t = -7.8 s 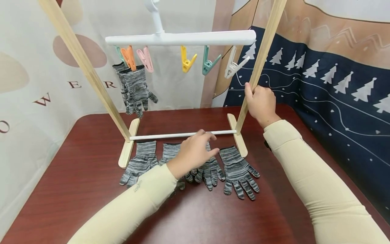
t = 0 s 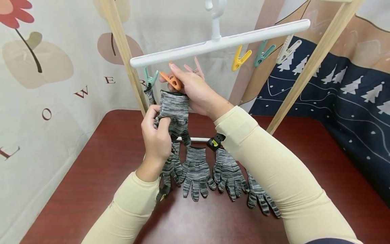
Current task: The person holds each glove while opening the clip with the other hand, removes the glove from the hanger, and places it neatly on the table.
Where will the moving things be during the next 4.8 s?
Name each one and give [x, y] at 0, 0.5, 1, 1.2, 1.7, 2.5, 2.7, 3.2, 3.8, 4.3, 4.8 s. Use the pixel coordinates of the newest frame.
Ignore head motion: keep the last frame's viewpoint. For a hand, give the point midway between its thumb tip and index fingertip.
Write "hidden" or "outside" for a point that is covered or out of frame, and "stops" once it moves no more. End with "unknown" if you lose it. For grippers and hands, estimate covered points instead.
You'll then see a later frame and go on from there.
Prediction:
gray striped knit glove: [175, 115] [176, 115] [179, 115] [179, 115] [179, 115] [177, 117] [172, 121] [154, 134] [131, 152] stops
orange clothes clip: [174, 81] [165, 74] stops
left hand: [162, 115] [163, 115] [165, 115] [165, 115] [165, 115] [164, 117] [159, 118] [142, 127] [119, 143] [123, 140] [122, 139]
right hand: [159, 72] [182, 85] [247, 98] [269, 99] [277, 108] stops

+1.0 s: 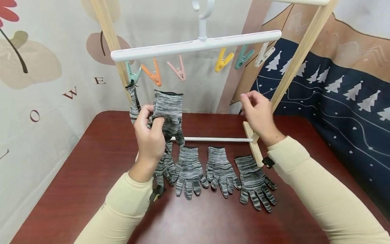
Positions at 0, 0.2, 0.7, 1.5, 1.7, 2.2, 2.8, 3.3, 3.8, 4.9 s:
gray striped knit glove: [169, 115] [169, 114] [169, 114] [167, 116] [163, 120] [145, 134] [122, 152] [126, 151] [125, 152] [128, 157]
left hand: [156, 114] [156, 114] [156, 114] [154, 116] [149, 117] [133, 127] [110, 144] [114, 140] [113, 140] [112, 112]
right hand: [236, 97] [257, 98] [265, 107] stops

